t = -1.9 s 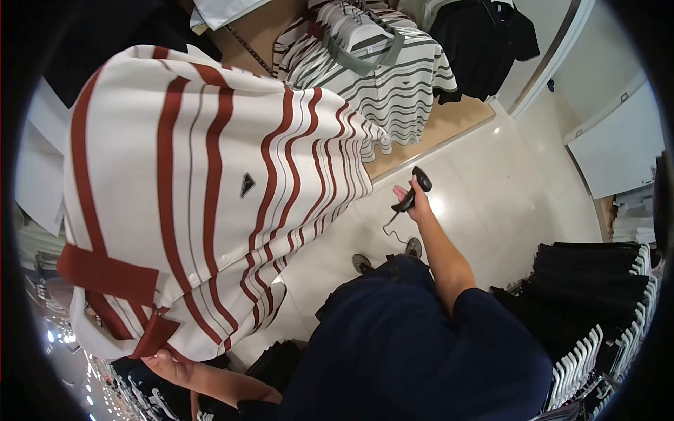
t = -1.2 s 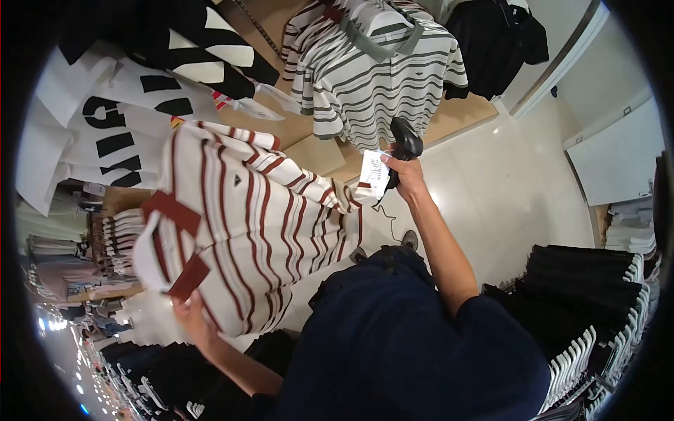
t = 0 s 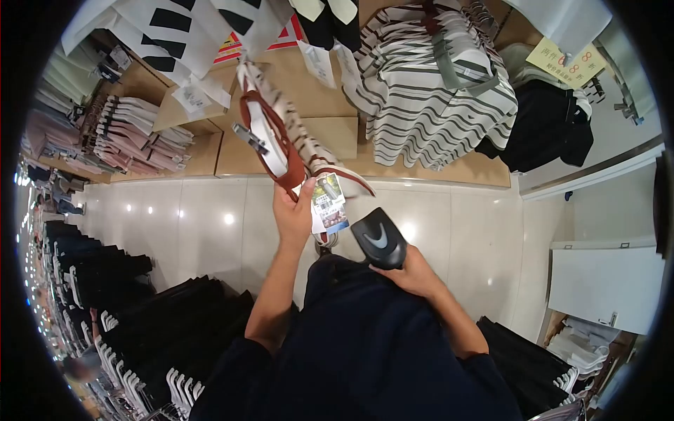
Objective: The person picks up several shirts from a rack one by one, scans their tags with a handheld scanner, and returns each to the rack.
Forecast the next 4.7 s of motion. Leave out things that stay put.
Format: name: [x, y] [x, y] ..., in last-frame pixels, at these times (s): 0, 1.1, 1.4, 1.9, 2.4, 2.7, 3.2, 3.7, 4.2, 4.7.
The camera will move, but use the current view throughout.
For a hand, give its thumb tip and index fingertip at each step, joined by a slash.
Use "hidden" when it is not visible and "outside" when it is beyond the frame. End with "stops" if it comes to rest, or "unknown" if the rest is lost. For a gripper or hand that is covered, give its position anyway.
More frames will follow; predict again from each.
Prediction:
black handheld barcode scanner: [380, 241] [443, 193] [431, 68] [388, 29] [400, 38] [399, 38] [438, 89] [456, 138] [425, 146] [434, 161]
red-striped white polo shirt on hanger: [295, 147] [315, 207] [304, 149] [333, 64] [368, 61] hidden hidden hidden hidden hidden
left hand: [311, 180]/[297, 163] [298, 186]/[287, 187] [300, 120]/[291, 117] [302, 83]/[296, 75] [401, 31]/[399, 27] [423, 15]/[420, 13] [436, 7]/[432, 5] [442, 19]/[440, 14] [432, 23]/[430, 16] [313, 132]/[307, 128]
right hand: [373, 269]/[376, 242] [431, 210]/[436, 212] [429, 85]/[438, 81] [397, 32]/[397, 23] [409, 49]/[412, 46] [409, 52]/[412, 52] [445, 103]/[444, 83] [454, 147]/[459, 144] [426, 162]/[434, 154] [436, 176]/[439, 165]

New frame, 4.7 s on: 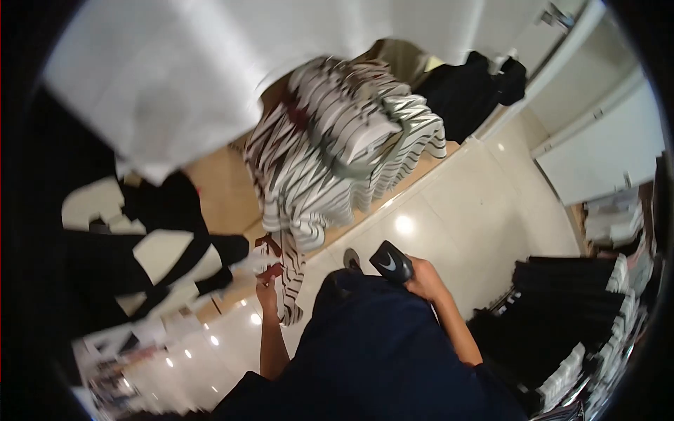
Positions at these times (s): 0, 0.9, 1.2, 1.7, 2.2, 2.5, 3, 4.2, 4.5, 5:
black handheld barcode scanner: [392, 264] [421, 287] [434, 266] [426, 263] [413, 268] [406, 272] [393, 277] [367, 259] [345, 361] [393, 358]
red-striped white polo shirt on hanger: [288, 272] [338, 349] [323, 343] [298, 389] [272, 400] [249, 406] [277, 383] [307, 384] [349, 380] [349, 340]
left hand: [274, 274]/[266, 272] [317, 405]/[307, 400] outside outside outside outside outside outside [339, 371]/[330, 362] [342, 361]/[336, 356]
right hand: [402, 278]/[399, 265] [423, 304]/[423, 299] [426, 275]/[425, 276] [425, 257]/[412, 263] [384, 327]/[379, 331] [382, 344]/[376, 346] [386, 292]/[385, 287] [357, 282]/[355, 273] [358, 373]/[344, 356] [408, 357]/[397, 352]

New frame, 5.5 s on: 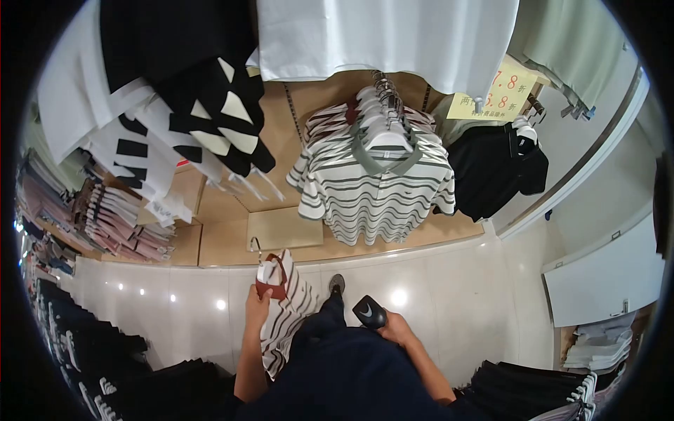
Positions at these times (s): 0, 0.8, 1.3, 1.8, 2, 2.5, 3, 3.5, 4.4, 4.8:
black handheld barcode scanner: [371, 314] [378, 257] [382, 269] [382, 275] [389, 301] [355, 306] [322, 308] [261, 296] [189, 273] [178, 278]
red-striped white polo shirt on hanger: [284, 310] [295, 147] hidden hidden hidden hidden hidden hidden hidden hidden
left hand: [269, 289]/[263, 287] [307, 110]/[302, 107] [359, 85]/[354, 84] [304, 149]/[301, 152] [267, 266]/[265, 271] [283, 390]/[286, 393] [231, 364]/[233, 364] [224, 392]/[227, 392] [182, 371]/[183, 371] [182, 361]/[184, 360]
right hand: [373, 326]/[375, 313] [368, 268]/[378, 259] [370, 274]/[384, 270] [369, 282]/[378, 282] [380, 312]/[385, 315] [386, 357]/[390, 358] [319, 322]/[326, 322] [309, 379]/[314, 381] [193, 279]/[196, 275] [181, 284]/[186, 281]

